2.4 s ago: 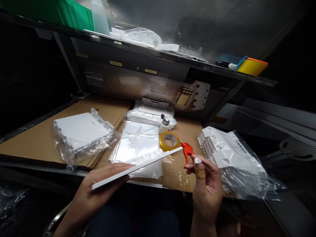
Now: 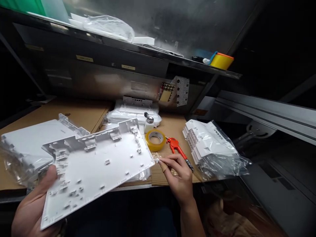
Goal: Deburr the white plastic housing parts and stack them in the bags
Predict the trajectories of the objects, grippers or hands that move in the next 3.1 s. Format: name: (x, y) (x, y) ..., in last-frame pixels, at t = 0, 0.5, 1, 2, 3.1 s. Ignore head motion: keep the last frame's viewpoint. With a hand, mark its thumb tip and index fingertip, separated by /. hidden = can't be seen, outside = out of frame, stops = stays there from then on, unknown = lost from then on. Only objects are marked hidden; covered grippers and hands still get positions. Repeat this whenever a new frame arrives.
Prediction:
white plastic housing panel: hidden hidden (116, 188) (123, 182) (122, 166)
small white wipe: (159, 159) (165, 149) (159, 146) (132, 135) hidden
right hand: (163, 164)/(158, 160) (169, 152)/(166, 148) (165, 149)/(162, 145) (136, 143)/(129, 138) (156, 137)/(155, 137)

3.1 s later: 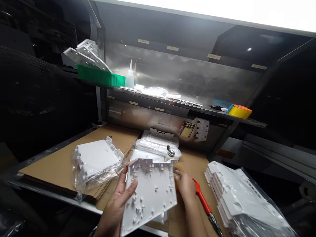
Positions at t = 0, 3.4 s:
white plastic housing panel: (150, 193) outside
right hand: (176, 172)/(175, 172) (185, 208)/(178, 204)

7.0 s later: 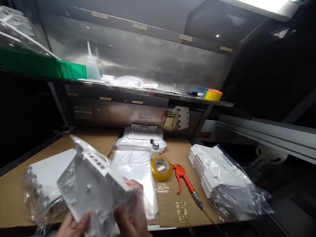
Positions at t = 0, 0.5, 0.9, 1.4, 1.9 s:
white plastic housing panel: (96, 194) (89, 187) (84, 181) (77, 173) (77, 173)
small white wipe: (161, 169) (161, 169) (162, 166) (161, 221) outside
clear plastic bag: (101, 188) (97, 183) (93, 179) (89, 175) (89, 175)
right hand: (116, 213)/(125, 177) (162, 167)/(163, 164) (160, 165)/(162, 163) (159, 228)/(154, 226) outside

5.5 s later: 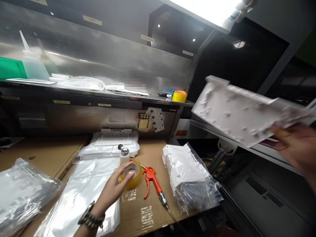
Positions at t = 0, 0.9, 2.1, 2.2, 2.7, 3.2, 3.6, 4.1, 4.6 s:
white plastic housing panel: hidden outside outside outside outside (25, 236) (27, 229) (27, 232) (26, 234)
small white wipe: hidden (120, 179) (120, 179) (120, 178) (119, 161) (115, 154) (111, 155) outside outside
left hand: (130, 173)/(133, 164) outside/(26, 223) unknown

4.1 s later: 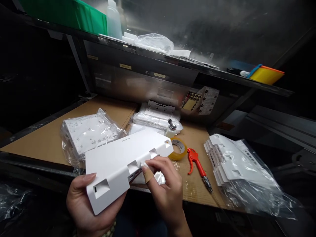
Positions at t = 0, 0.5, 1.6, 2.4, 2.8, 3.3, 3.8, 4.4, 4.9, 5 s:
white plastic housing panel: (127, 161) (128, 162) (143, 174) (152, 175) (150, 171) (143, 175) (143, 175) (148, 172) (150, 173) (150, 174)
small white wipe: (144, 165) (127, 179) (197, 162) (201, 165) (194, 165) (185, 164) (188, 162) (216, 159) (205, 160) (207, 162)
right hand: (147, 171)/(145, 166) (143, 179)/(139, 176) (193, 164)/(188, 160) (196, 167)/(194, 160) (162, 183)/(155, 177) (178, 165)/(173, 164) (181, 159)/(178, 158) (211, 156)/(206, 153) (201, 156)/(194, 155) (202, 156)/(194, 156)

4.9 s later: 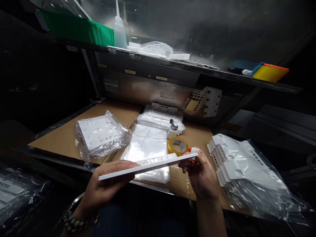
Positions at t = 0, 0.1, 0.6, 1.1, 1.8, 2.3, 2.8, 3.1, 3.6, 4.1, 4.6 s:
white plastic housing panel: (148, 165) (148, 166) (155, 166) (145, 158) (132, 158) (122, 163) (128, 178) (138, 181) (151, 176) (146, 174) (123, 175)
small white wipe: (195, 151) (195, 153) (202, 164) (194, 165) (186, 166) (173, 167) (179, 150) (183, 151) (159, 149) (178, 139) (181, 149)
left hand: (134, 173)/(140, 169) (134, 174)/(139, 170) (123, 148)/(146, 147) (133, 148)/(142, 145) (108, 149)/(115, 141) (94, 154)/(107, 146) (101, 172)/(112, 167) (116, 170)/(115, 160) (150, 166)/(147, 147) (141, 167)/(131, 149) (85, 168)/(96, 156)
right hand: (198, 152)/(192, 152) (198, 152)/(192, 153) (207, 161)/(198, 164) (134, 198)/(129, 187) (189, 171)/(186, 166) (181, 172)/(176, 167) (184, 153)/(180, 148) (187, 154)/(183, 150) (164, 155)/(159, 148) (179, 141)/(178, 139) (198, 160)/(199, 158)

